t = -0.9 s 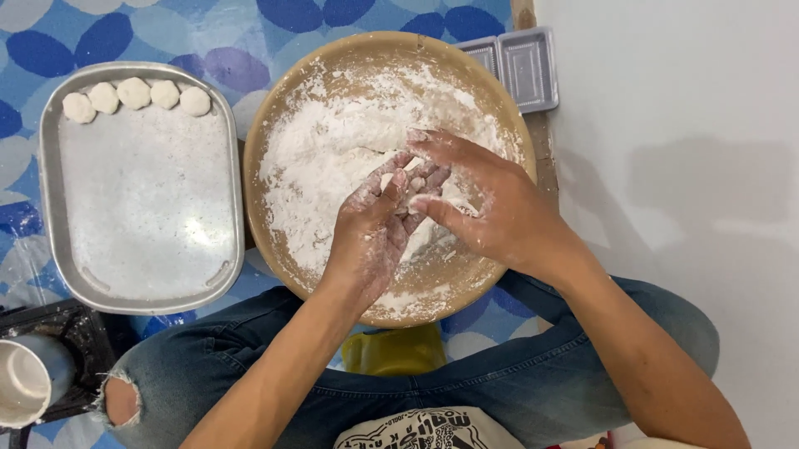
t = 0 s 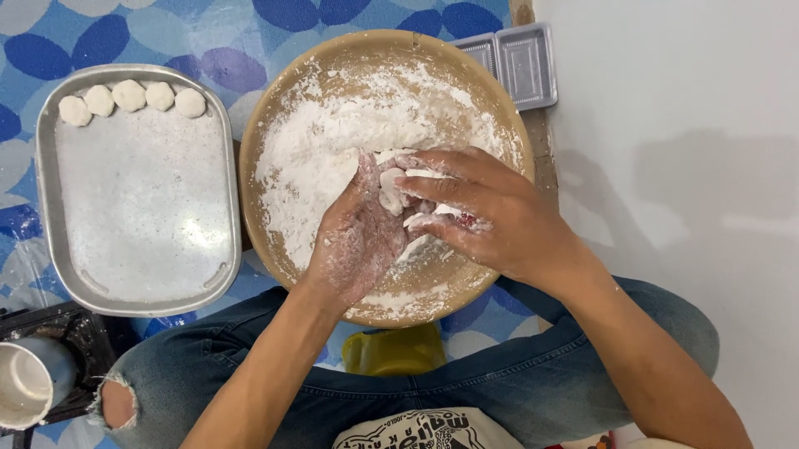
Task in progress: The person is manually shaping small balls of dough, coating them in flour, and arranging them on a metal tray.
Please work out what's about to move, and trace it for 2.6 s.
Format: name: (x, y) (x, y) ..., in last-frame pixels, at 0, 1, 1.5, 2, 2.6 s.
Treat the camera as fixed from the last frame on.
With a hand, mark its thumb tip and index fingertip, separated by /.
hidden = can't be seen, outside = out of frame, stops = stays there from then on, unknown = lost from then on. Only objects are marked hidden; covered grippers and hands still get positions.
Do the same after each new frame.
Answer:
small white dough piece: (393, 191) (413, 178) (395, 186) (392, 216) (389, 214)
left hand: (366, 164)/(409, 157) (369, 164)/(415, 142) (367, 162)/(404, 156) (347, 177)/(413, 131) (337, 189)/(404, 132)
right hand: (429, 234)/(402, 183) (432, 198)/(415, 165) (410, 227)/(399, 174) (397, 224)/(381, 200) (411, 235)/(422, 130)

